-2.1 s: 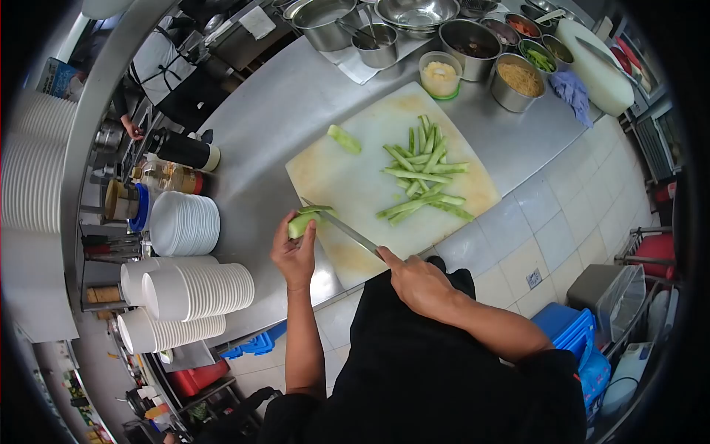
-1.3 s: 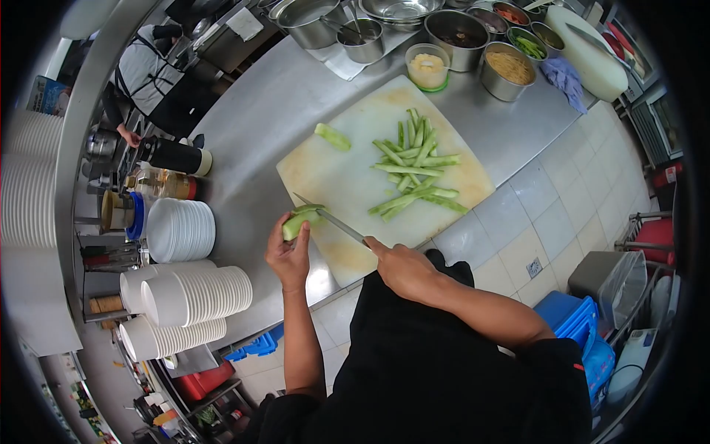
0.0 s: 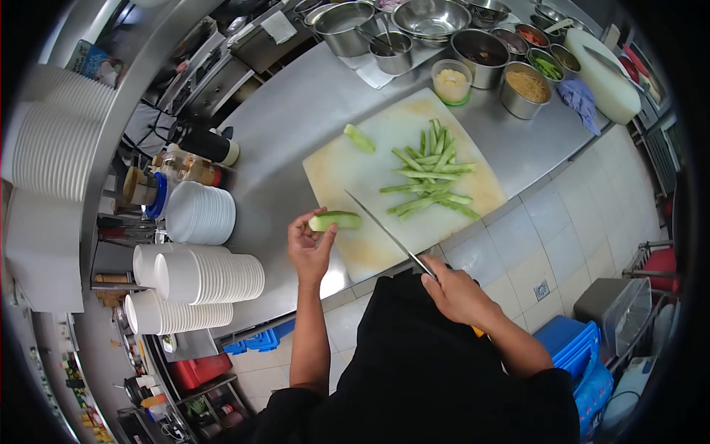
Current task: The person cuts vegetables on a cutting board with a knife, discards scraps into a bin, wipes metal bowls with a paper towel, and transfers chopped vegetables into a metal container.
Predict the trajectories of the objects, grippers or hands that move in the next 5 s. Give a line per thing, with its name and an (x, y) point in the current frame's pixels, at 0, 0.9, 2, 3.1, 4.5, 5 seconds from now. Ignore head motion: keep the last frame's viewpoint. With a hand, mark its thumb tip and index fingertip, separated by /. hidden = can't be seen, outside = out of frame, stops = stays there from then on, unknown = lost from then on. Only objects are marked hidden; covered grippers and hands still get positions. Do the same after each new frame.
knife with orange handle: (406, 251) (385, 265) (379, 264) (366, 252) (386, 254) (394, 255)
right hand: (429, 279)/(429, 264) (417, 308)/(416, 275) (410, 304)/(410, 274) (397, 288)/(393, 261) (413, 291)/(409, 264) (420, 292)/(417, 267)

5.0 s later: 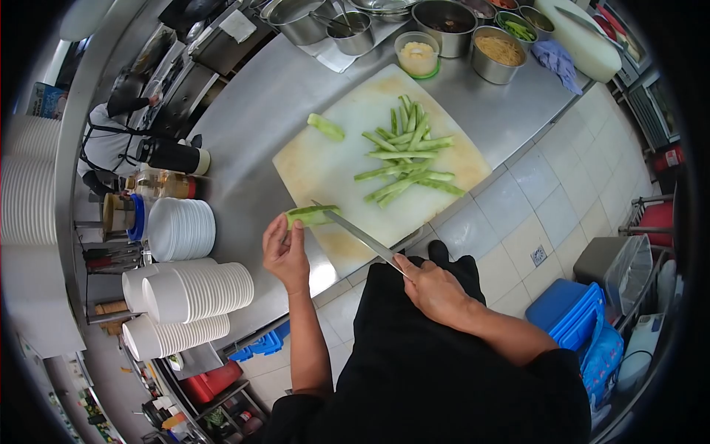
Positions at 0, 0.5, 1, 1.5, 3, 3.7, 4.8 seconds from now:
knife with orange handle: (376, 246) (383, 249) (389, 249) (425, 248) (384, 90) stops
long cucumber piece: (313, 216) (313, 215) (314, 215) (290, 214) (306, 159) stops
left hand: (297, 225)/(286, 216) (297, 224)/(287, 215) (300, 224)/(290, 215) (256, 226)/(242, 212) (400, 179)/(357, 148) (369, 195)/(360, 169) (422, 145)/(393, 127)
right hand: (409, 281)/(402, 255) (417, 283)/(410, 258) (416, 274)/(411, 258) (444, 270)/(440, 283) (443, 158)/(452, 139) (451, 169)/(454, 159) (426, 129)/(428, 107)

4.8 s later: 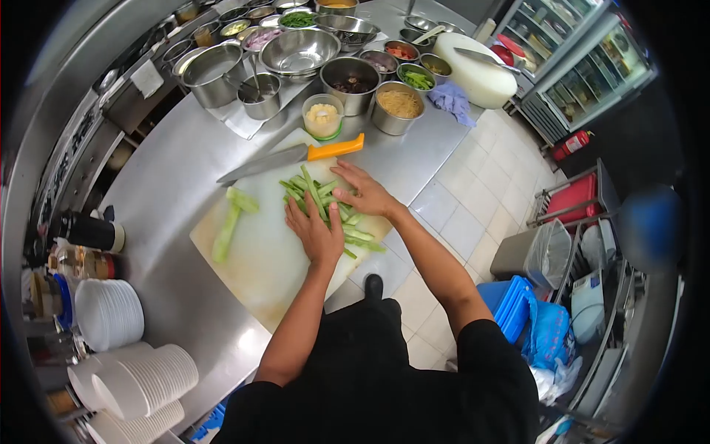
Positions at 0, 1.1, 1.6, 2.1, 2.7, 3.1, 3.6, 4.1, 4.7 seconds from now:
bunch of cucumber peels: (327, 208) (370, 183) (439, 172) (526, 222) (546, 260) (545, 256) (545, 256) (545, 256) hidden
left hand: (335, 208)/(306, 194) (390, 165)/(375, 162) (491, 164)/(481, 153) (575, 225)/(571, 216) (586, 244)/(583, 248) (575, 240)/(574, 242) (509, 217)/(502, 210) (506, 204)/(501, 209) (506, 160)/(504, 161)
right hand: (338, 192)/(337, 170) (399, 160)/(379, 159) (493, 170)/(480, 157) (570, 228)/(566, 219) (577, 264)/(573, 260) (575, 266)/(574, 265) (577, 256)/(569, 260) (545, 225)/(543, 229) (544, 192)/(543, 196)

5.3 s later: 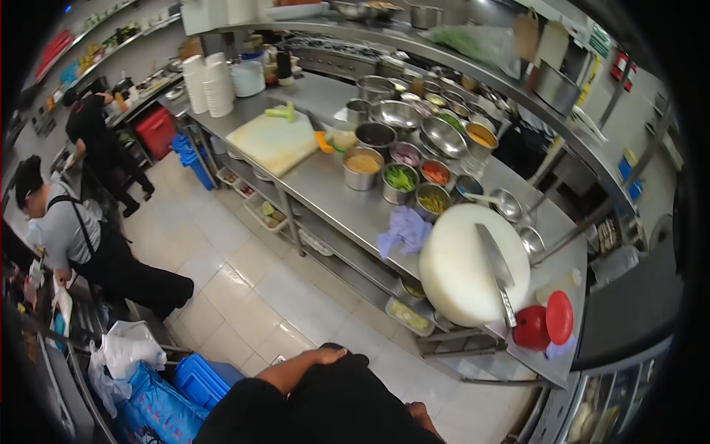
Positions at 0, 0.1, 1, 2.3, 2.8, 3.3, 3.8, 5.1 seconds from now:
steel container of cucumber chunks: (554, 88) (554, 88) (554, 88) (554, 88) (554, 88) (555, 87) (563, 92) (237, 182)
left hand: (347, 351)/(340, 355) (337, 357)/(333, 370) (297, 232)/(297, 223) (297, 180)/(293, 182) (294, 191)/(288, 195) (288, 189)/(288, 193) (286, 380)/(274, 376) (223, 178)/(241, 175)
right hand: (401, 405)/(405, 411) (399, 387)/(401, 398) (377, 343)/(383, 350) (543, 120)/(543, 114) (554, 79)/(561, 67) (558, 77)/(570, 81) (588, 103)/(587, 103) (291, 141)/(290, 142)

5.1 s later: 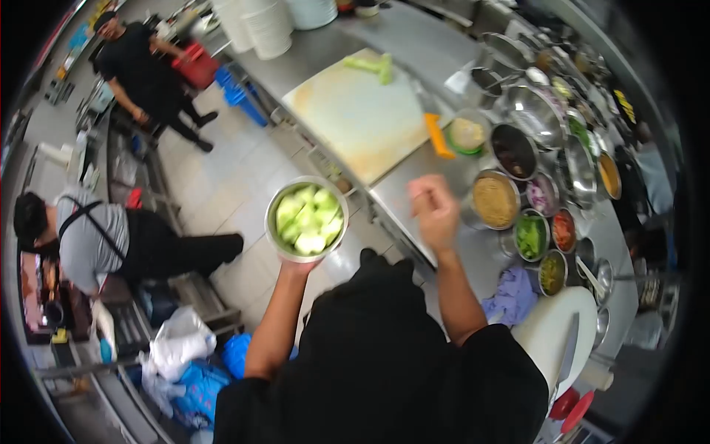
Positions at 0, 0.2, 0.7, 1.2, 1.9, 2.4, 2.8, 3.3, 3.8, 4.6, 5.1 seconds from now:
steel container of cucumber chunks: (307, 220) (318, 185) (358, 122) (377, 116) stops
purple cloth: (511, 296) (511, 296) (511, 296) (511, 296) (511, 300) (512, 302) (507, 307) stops
small steel bowl: (603, 286) (603, 286) (603, 286) (603, 286) (610, 291) (627, 295) (637, 302) (603, 283) (609, 287) (626, 294) (629, 279)
steel mixing bowl: hidden hidden hidden hidden hidden hidden hidden hidden hidden (596, 289) (608, 276)
left hand: (283, 214)/(313, 199) (293, 176)/(334, 164) (343, 120)/(356, 118) (341, 137)/(340, 133) (503, 321)/(509, 318) (500, 323)/(503, 319) (495, 323)/(500, 310) (524, 300)/(535, 279) (615, 279)/(606, 278) (605, 270)/(601, 259) (618, 259)/(612, 261)
right hand: (414, 190)/(410, 188) (439, 165)/(435, 165) (504, 304)/(505, 297) (612, 328)/(609, 329) (617, 303)/(617, 303) (628, 312)/(629, 312) (638, 319)/(636, 320) (612, 298)/(611, 297) (616, 298)/(609, 303) (625, 310)/(622, 313) (631, 296)/(627, 298)

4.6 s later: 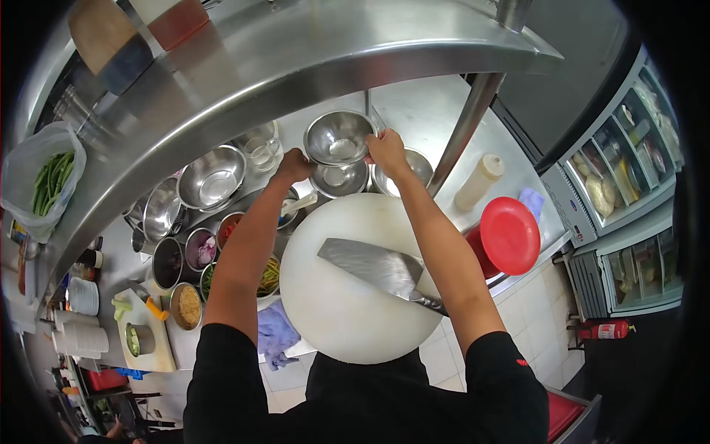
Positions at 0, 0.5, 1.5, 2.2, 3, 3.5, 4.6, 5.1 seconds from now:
small steel bowl: (339, 138) (322, 129) (365, 128) (354, 130) (325, 130) (353, 130) (331, 165) (331, 165)
steel mixing bowl: (338, 178) (324, 157) hidden hidden (325, 148) (335, 166) (202, 281) (227, 415)
left hand: (313, 163)/(301, 166) (296, 145)/(298, 155) (297, 158)/(284, 150) (290, 164)/(288, 156) (295, 136)/(294, 137) (309, 157)/(296, 156) (172, 308)/(169, 298) (219, 438)/(211, 434)
right hand: (368, 137)/(375, 140) (351, 125)/(356, 129) (383, 122)/(385, 128) (380, 136)/(382, 140) (355, 124)/(362, 126) (373, 131)/(380, 135) (337, 174)/(347, 155) unknown

